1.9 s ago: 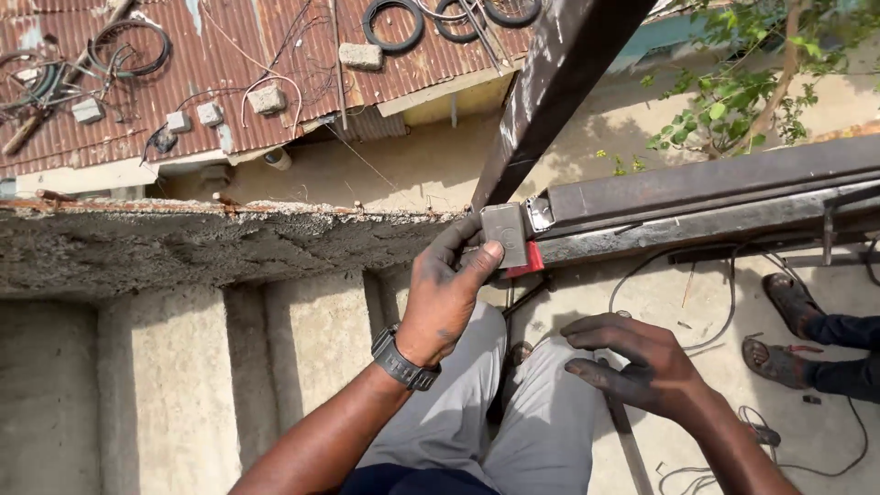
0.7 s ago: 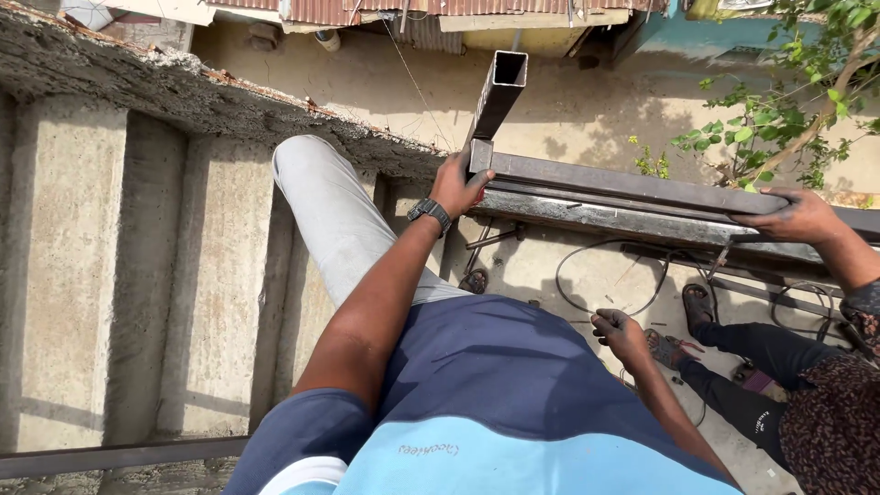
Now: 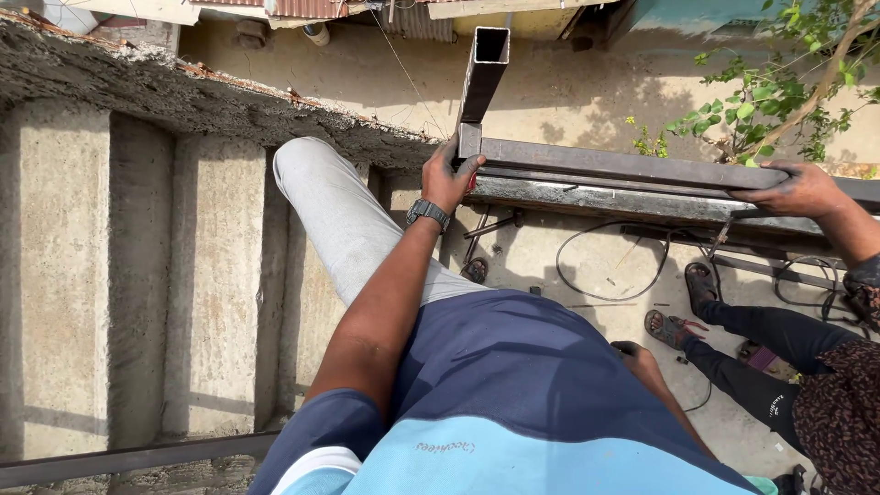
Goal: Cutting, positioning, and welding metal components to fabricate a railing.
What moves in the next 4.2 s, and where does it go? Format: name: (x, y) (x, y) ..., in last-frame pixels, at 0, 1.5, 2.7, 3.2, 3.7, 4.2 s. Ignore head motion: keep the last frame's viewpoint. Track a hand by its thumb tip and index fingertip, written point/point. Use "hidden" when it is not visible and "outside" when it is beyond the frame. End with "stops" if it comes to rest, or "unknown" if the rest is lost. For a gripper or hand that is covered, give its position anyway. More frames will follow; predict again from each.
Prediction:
short square steel tube piece: (470, 140) (480, 141) (479, 101) (487, 102) (485, 94) (494, 93)
left hand: (483, 159)/(460, 133) (494, 159)/(469, 127) (494, 121)/(476, 85) (499, 124)/(484, 86) (501, 116)/(496, 83) (507, 116)/(498, 86)
right hand: (775, 159)/(728, 197) (692, 376)/(688, 377) (666, 417)/(641, 407) (662, 412)/(640, 402) (633, 420)/(613, 408) (615, 432)/(595, 421)

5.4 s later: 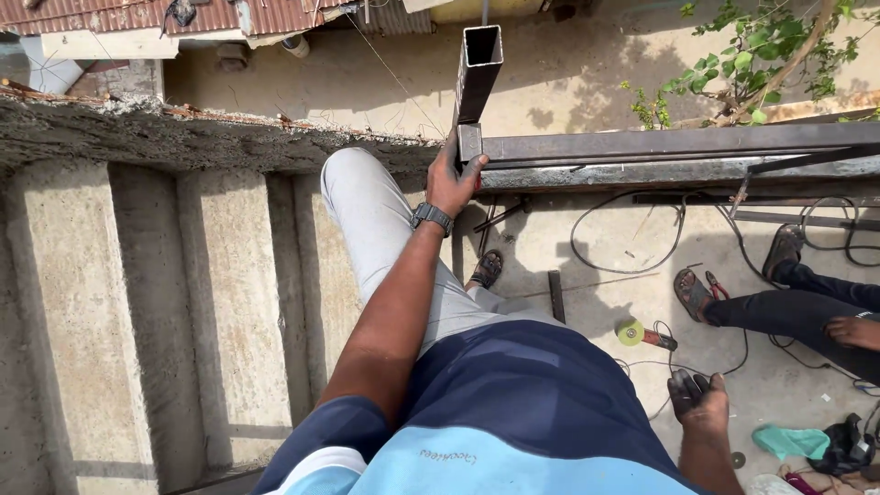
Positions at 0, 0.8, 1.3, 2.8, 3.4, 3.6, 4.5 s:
black welding electrode holder: hidden (845, 328) (845, 328) (708, 346) (663, 299) (667, 291) (638, 285)
left hand: (485, 158)/(453, 126) (485, 161)/(454, 131) (457, 163)/(467, 152) (486, 160)/(465, 146) (486, 157)/(460, 143) stops
right hand: (721, 375)/(697, 374) (689, 325)/(674, 331) (658, 307)/(650, 313) (721, 363)/(724, 332) (647, 322)/(670, 302) (642, 314)/(673, 282) (618, 312)/(652, 273)

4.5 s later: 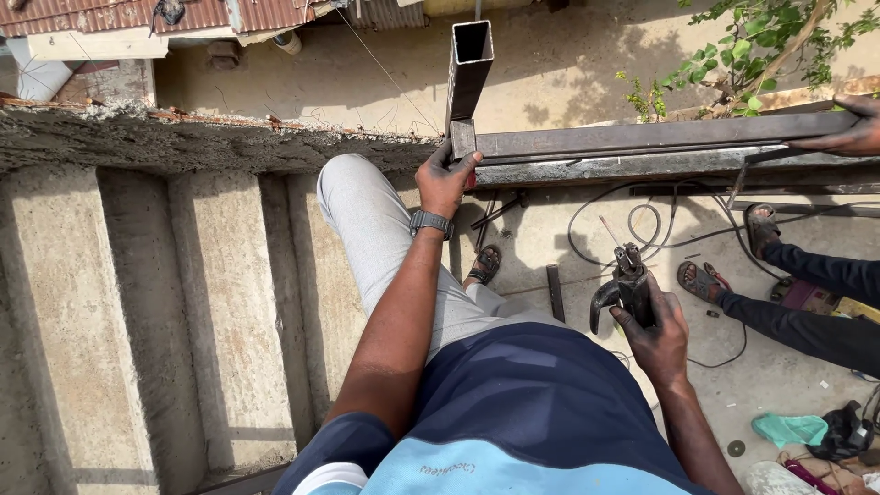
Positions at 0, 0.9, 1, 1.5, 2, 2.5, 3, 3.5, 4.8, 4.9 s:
black welding electrode holder: (633, 286) (629, 294) (629, 294) (626, 295) (624, 293) (623, 290) (620, 281) (614, 253) (528, 179) (528, 175)
left hand: (478, 155)/(453, 140) (478, 148)/(448, 136) (478, 148)/(449, 135) (478, 148)/(450, 136) (468, 145)/(460, 143) (472, 148)/(463, 152) stops
right hand: (613, 313)/(646, 274) (610, 318)/(644, 281) (608, 318)/(643, 281) (606, 319)/(639, 282) (605, 318)/(638, 281) (605, 315)/(636, 277) (600, 306)/(633, 267) (594, 281)/(623, 240) (496, 223)/(544, 158) (496, 219)/(542, 155)

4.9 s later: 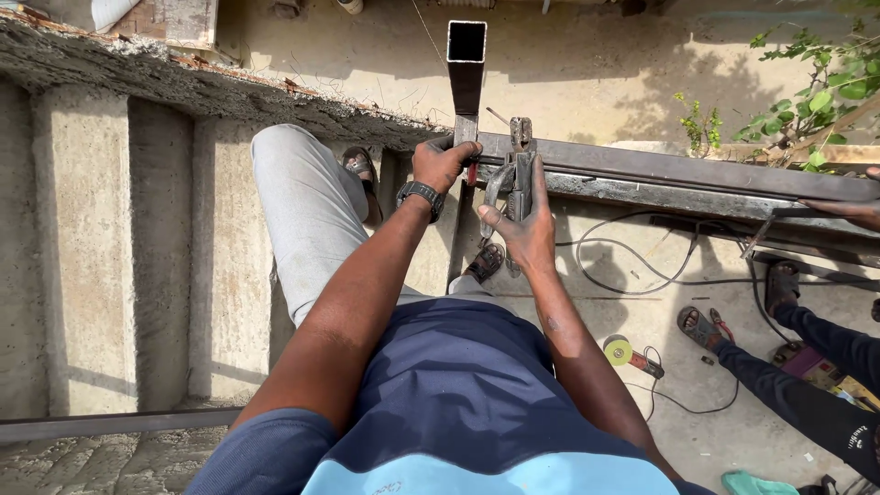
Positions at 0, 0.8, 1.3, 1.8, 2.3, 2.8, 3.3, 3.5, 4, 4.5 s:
black welding electrode holder: (520, 176) (516, 178) (515, 178) (514, 178) (520, 178) (515, 179) (535, 176) (529, 180) (539, 203) (518, 213)
right hand: (477, 214)/(540, 159) (478, 214)/(537, 164) (479, 213)/(536, 160) (480, 213)/(536, 161) (482, 213)/(542, 161) (479, 216)/(536, 162) (495, 209)/(556, 161) (489, 216)/(551, 167) (491, 243)/(539, 194) (470, 252)/(530, 197)

